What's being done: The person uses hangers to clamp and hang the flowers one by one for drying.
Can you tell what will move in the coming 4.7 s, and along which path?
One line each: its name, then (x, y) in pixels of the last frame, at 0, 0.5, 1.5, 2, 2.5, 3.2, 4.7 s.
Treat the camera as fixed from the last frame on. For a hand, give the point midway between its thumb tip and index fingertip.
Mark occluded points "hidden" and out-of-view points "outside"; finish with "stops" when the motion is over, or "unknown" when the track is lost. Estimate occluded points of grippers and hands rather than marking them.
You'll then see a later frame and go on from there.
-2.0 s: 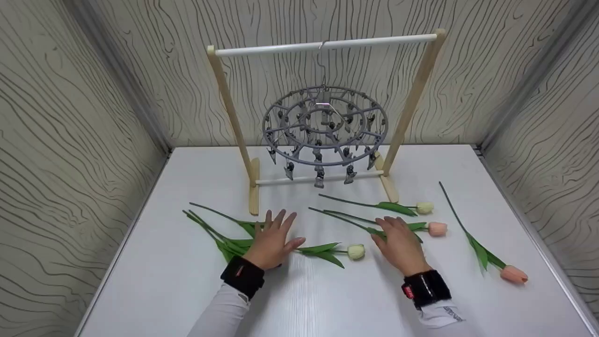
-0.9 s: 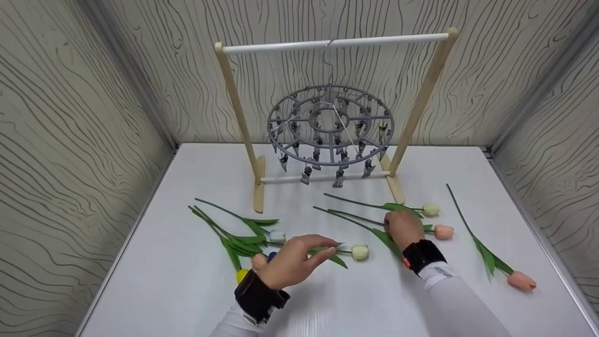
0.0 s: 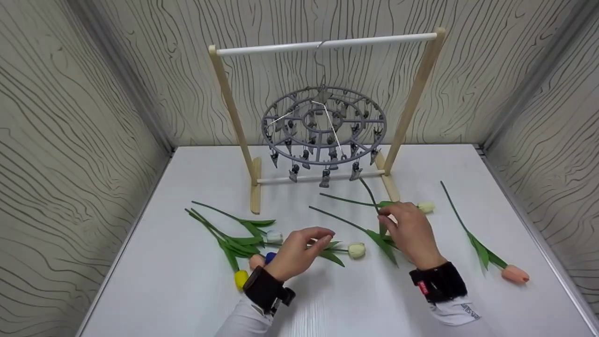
pink tulip: (381, 217) (357, 226) (339, 223) (330, 219) (325, 218) (324, 205) (329, 204)
left hand: (341, 244) (351, 232) (349, 236) (340, 232) (335, 230) (335, 215) (341, 214)
right hand: (385, 225) (362, 231) (345, 221) (354, 183) (347, 186) (360, 189) (351, 196)

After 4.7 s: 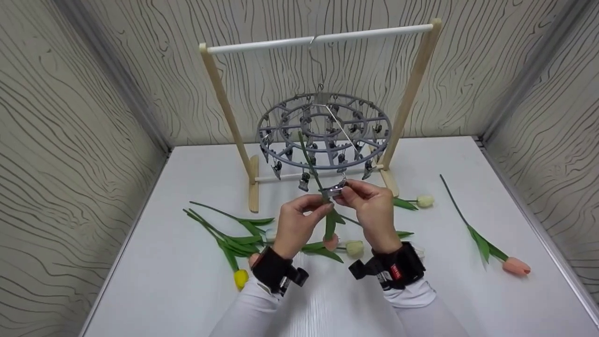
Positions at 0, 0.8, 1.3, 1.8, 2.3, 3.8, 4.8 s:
pink tulip: (328, 201) (329, 201) (330, 202) (333, 194) (339, 183) (361, 149) (361, 149)
light blue tulip: (359, 224) (359, 224) (359, 224) (359, 224) (359, 224) (368, 228) (369, 233)
round gray clip hanger: (324, 126) (323, 126) (320, 121) (318, 116) stops
left hand: (339, 211) (341, 211) (339, 211) (326, 217) (318, 220) (307, 247) (318, 249)
right hand: (349, 193) (348, 193) (344, 191) (347, 185) (356, 177) (389, 245) (389, 247)

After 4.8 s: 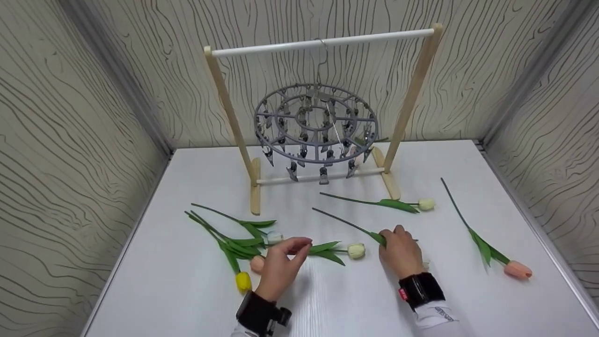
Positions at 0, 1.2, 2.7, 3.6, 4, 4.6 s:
light blue tulip: (371, 235) (349, 244) (337, 244) (334, 238) (331, 236) (327, 233)
left hand: (319, 252) (329, 239) (347, 236) (347, 247) (343, 247) (339, 244)
right hand: (390, 250) (365, 258) (343, 222) (352, 203) (368, 186) (340, 187)

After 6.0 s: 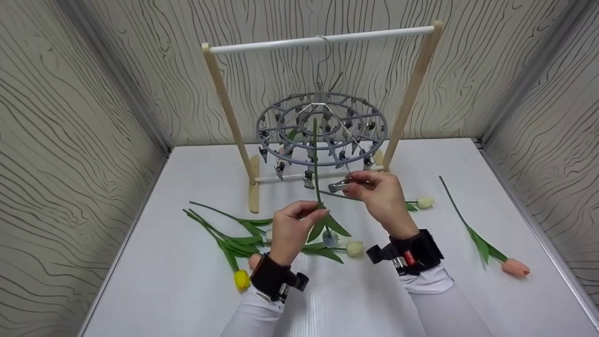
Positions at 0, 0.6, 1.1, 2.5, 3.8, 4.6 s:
light blue tulip: (321, 207) (324, 202) (329, 201) (332, 193) (330, 182) (320, 184)
left hand: (333, 217) (334, 211) (339, 211) (330, 218) (318, 224) (313, 232)
right hand: (354, 190) (352, 192) (351, 195) (345, 189) (351, 183) (370, 225)

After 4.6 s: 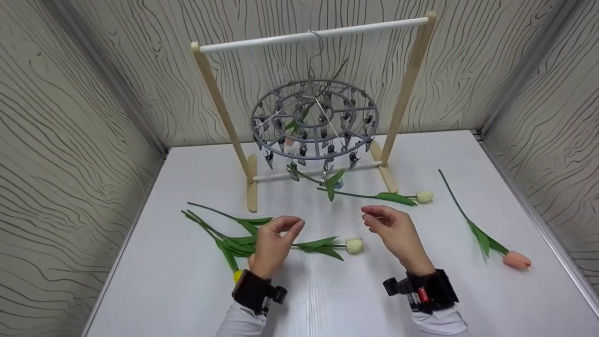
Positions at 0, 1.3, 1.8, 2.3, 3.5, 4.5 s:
cream tulip: (300, 245) (302, 247) (307, 249) (319, 248) (339, 248) (336, 244)
left hand: (312, 230) (306, 256) (312, 257) (334, 258) (337, 254) (348, 251)
right hand: (370, 222) (391, 250) (383, 256) (356, 266) (351, 264) (357, 255)

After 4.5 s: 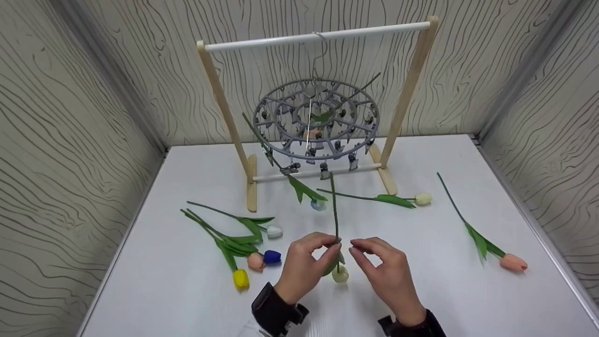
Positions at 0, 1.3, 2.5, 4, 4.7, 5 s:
cream tulip: (337, 243) (325, 234) (305, 223) (306, 201) (310, 202) (311, 203)
left hand: (348, 251) (336, 245) (315, 232) (316, 211) stops
right hand: (356, 255) (334, 195) (307, 177) (331, 188) stops

